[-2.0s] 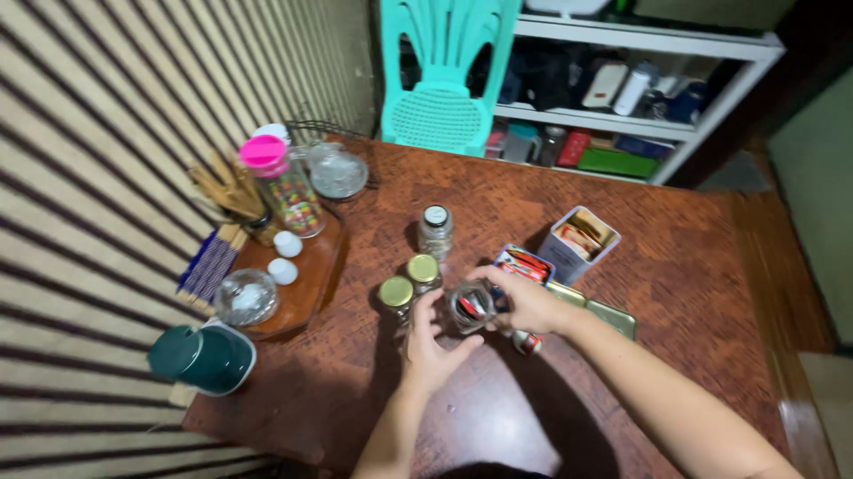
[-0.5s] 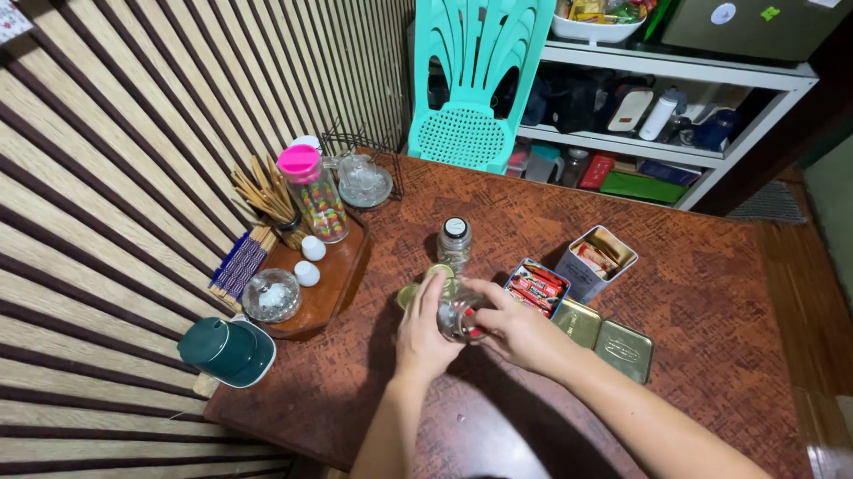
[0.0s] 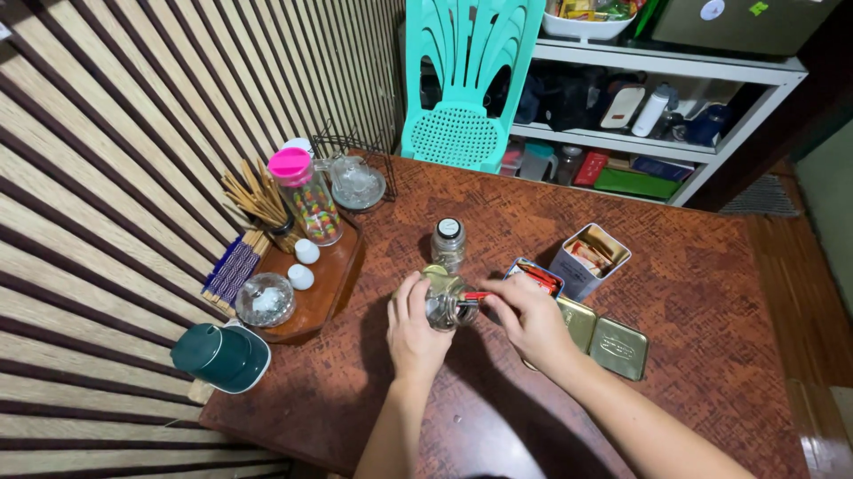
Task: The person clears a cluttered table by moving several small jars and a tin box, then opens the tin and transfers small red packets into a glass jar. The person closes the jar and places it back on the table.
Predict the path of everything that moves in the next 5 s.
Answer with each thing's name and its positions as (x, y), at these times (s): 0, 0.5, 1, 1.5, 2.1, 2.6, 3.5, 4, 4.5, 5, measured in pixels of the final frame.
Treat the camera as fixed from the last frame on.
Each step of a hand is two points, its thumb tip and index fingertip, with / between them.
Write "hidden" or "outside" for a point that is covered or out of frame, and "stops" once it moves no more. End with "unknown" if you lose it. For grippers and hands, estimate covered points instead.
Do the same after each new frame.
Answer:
clear glass jar: (448, 303) (450, 307) (449, 303) (454, 305) (467, 296) (467, 294) (462, 294) (466, 292) (466, 296) (461, 297)
red coffee packet: hidden hidden hidden hidden (494, 295) (476, 291) (469, 288) hidden hidden hidden
red coffee packet: hidden hidden hidden hidden hidden hidden hidden (503, 288) (484, 289) hidden
left hand: (452, 315)/(427, 280) (454, 308)/(434, 282) (451, 311)/(428, 278) (455, 311)/(432, 277) (467, 301)/(448, 267) (467, 302)/(448, 266) (461, 302)/(439, 268) (465, 297)/(445, 267) (465, 299)/(449, 270) (459, 304)/(441, 273)
right hand: (485, 303)/(485, 285) (470, 305)/(488, 312) (544, 274)/(542, 274) (543, 285)/(546, 280) (521, 292)/(515, 293) (496, 304)/(497, 304) (536, 303)/(539, 294) (524, 298)/(526, 294) (503, 306)/(499, 289) (538, 271)/(538, 265)

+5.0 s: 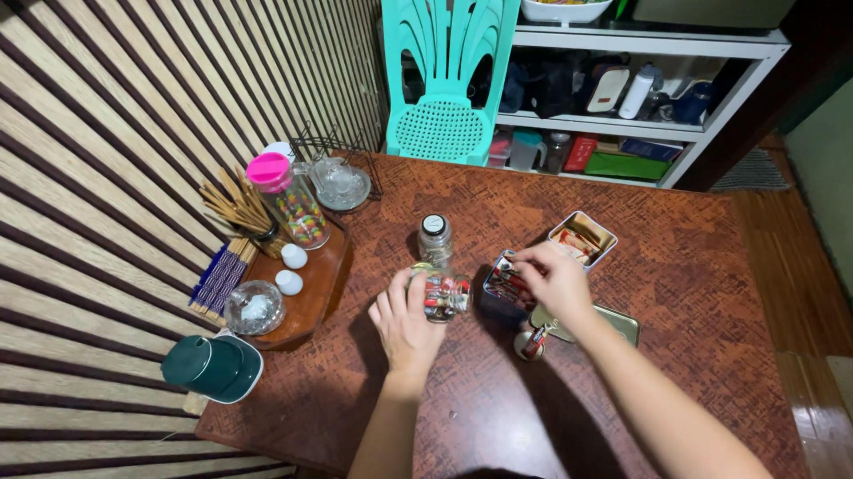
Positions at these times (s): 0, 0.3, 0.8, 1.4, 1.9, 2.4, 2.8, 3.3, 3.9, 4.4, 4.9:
red coffee packet: hidden hidden (507, 268) (470, 291) (460, 301) (451, 300) hidden hidden hidden hidden hidden
red coffee packet: hidden hidden hidden hidden hidden hidden hidden (509, 278) (467, 288) (456, 288) (457, 287)
right hand: (520, 266)/(519, 260) (517, 305)/(520, 300) (521, 278)/(526, 278) (487, 300)/(486, 297) (477, 302)/(476, 295) (471, 304)/(474, 294) (520, 281)/(520, 284) (524, 289)/(527, 288) (488, 295)/(488, 287) (483, 286)/(492, 279) (480, 308)/(490, 265)

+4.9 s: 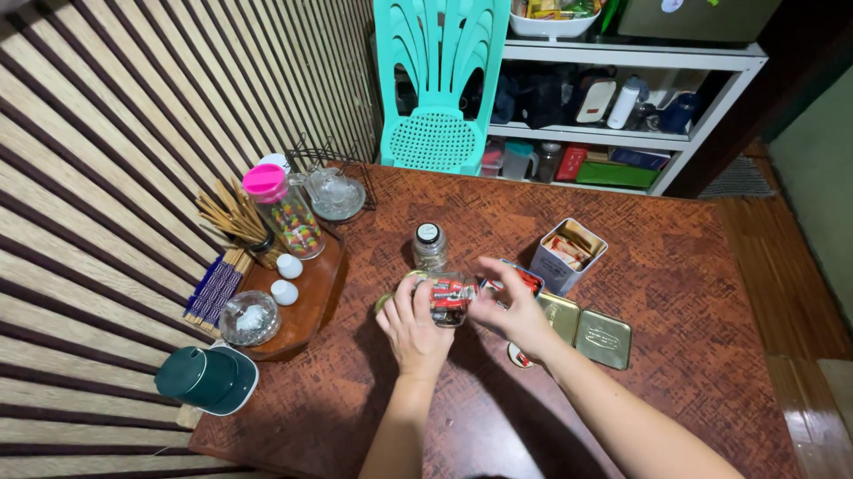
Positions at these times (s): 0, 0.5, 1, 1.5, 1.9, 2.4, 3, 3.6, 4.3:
red coffee packet: hidden hidden hidden hidden (508, 272) (491, 294) (474, 293) (463, 292) (457, 300)
left hand: (451, 305)/(428, 281) (406, 289)/(425, 275) (407, 288)/(421, 281) (411, 289)/(423, 283) (406, 291)/(420, 283) (415, 292)/(425, 277) (418, 295)/(421, 276) stops
right hand: (474, 311)/(482, 268) (471, 324)/(469, 273) (531, 247)/(529, 244) (514, 298)/(515, 297) (523, 280)/(520, 267) (506, 303)/(498, 294) (486, 300)/(487, 288) (492, 286)/(494, 283) (486, 289)/(489, 280)

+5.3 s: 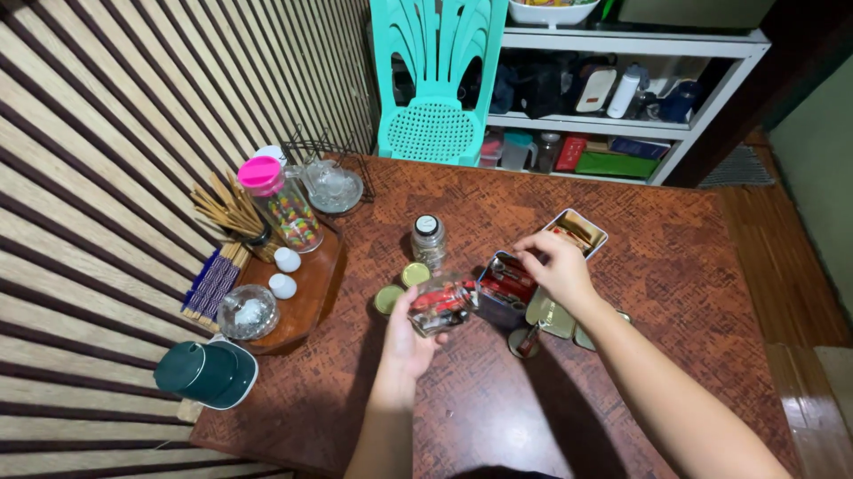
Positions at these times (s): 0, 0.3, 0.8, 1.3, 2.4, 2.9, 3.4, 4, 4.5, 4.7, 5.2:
red coffee packet: hidden hidden hidden hidden (508, 278) (502, 292) (496, 297) (475, 295) (465, 287) (459, 290) (456, 288)
left hand: (410, 289)/(436, 283) (409, 290)/(434, 288) (404, 288)/(423, 280) (404, 286)/(421, 277) (404, 288)/(418, 277) (420, 290)/(422, 269) (424, 293)/(428, 272) (431, 295)/(433, 272) (424, 292)/(425, 272) (419, 294)/(421, 275) (426, 292)/(437, 276)
right hand: (523, 256)/(520, 249) (520, 284)/(520, 281) (524, 276)/(523, 271) (511, 290)/(511, 284) (521, 280)/(514, 278) (513, 286)/(497, 285) (520, 290)/(495, 290) (495, 286)/(500, 282) (493, 284)/(499, 280) (496, 288)/(495, 279) (481, 281)/(490, 277)

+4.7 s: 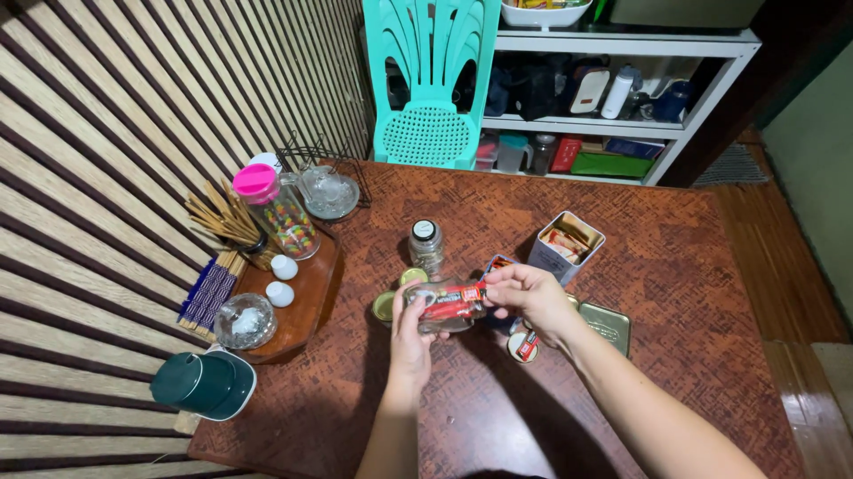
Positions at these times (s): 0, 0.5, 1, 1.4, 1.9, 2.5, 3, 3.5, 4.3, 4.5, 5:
clear glass jar: (444, 306) (452, 307) (450, 311) (448, 307) (456, 314) (458, 314) (453, 311) (451, 314) (459, 316) stops
red coffee packet: (528, 346) (528, 346) (528, 346) (528, 346) (528, 346) (528, 346) (528, 346) (532, 342) (500, 293) (495, 301) (473, 305)
left hand: (417, 299)/(419, 279) (423, 297)/(435, 281) (421, 292)/(454, 293) (415, 290)/(451, 291) (420, 289)/(462, 303) (423, 283)/(465, 306) (424, 290)/(453, 302) (422, 291)/(451, 306) (433, 291)/(459, 306) (434, 292)/(459, 305) (441, 290)/(461, 306)
right hand: (494, 291)/(492, 283) (479, 285)/(488, 281) (478, 294)/(477, 286) (488, 302)/(481, 296) (488, 301)/(488, 298) (489, 301)/(490, 296) (539, 342)/(530, 333) (545, 350)/(552, 339) (532, 302)/(508, 293) (526, 309)/(503, 303) (502, 298)/(497, 287)

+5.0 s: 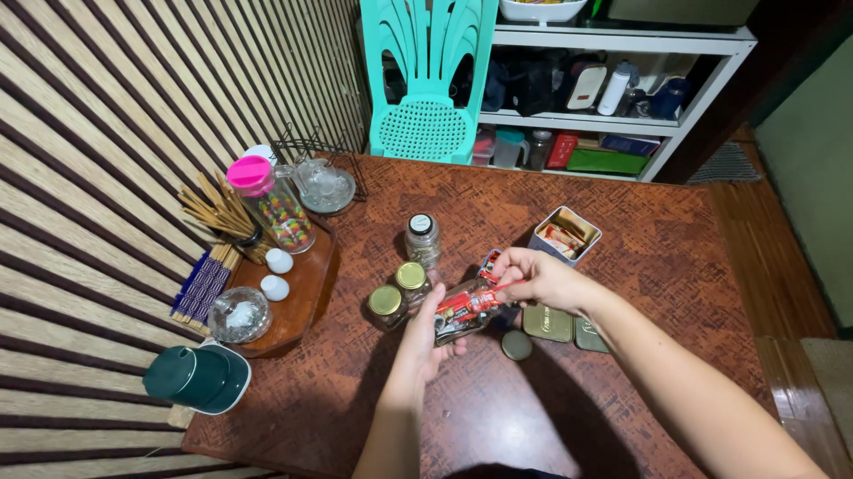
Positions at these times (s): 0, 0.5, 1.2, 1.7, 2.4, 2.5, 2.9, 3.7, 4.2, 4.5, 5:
clear glass jar: (462, 313) (457, 308) (455, 307) (449, 306) (459, 311) (458, 311) (453, 306) (441, 308) (444, 313) (445, 311) (453, 303)
round gold jar lid: (516, 345) (516, 345) (516, 345) (516, 345) (516, 345) (516, 345) (516, 345) (516, 345) (516, 345) (511, 348) (508, 255)
red coffee packet: (477, 301) (473, 297) (462, 310) (454, 312) (463, 319) (461, 320) (458, 313) (436, 322) (440, 325) (441, 326) (451, 318)
left hand: (440, 286)/(460, 302) (430, 282)/(456, 303) (426, 281)/(444, 281) (417, 280)/(439, 287) (432, 282)/(443, 291) (432, 282)/(437, 289) (424, 281)/(436, 279) (403, 288)/(438, 297) (409, 297)/(442, 303) (411, 295)/(445, 301) (418, 289)/(452, 297)
right hand: (501, 295)/(496, 283) (502, 285)/(492, 279) (482, 290)/(482, 287) (480, 289)/(476, 283) (477, 320)/(470, 315) (476, 320)/(471, 315) (474, 305)/(484, 298) (517, 320)/(523, 322) (511, 362)/(516, 330) (515, 364)/(512, 334) (505, 262)/(518, 262)

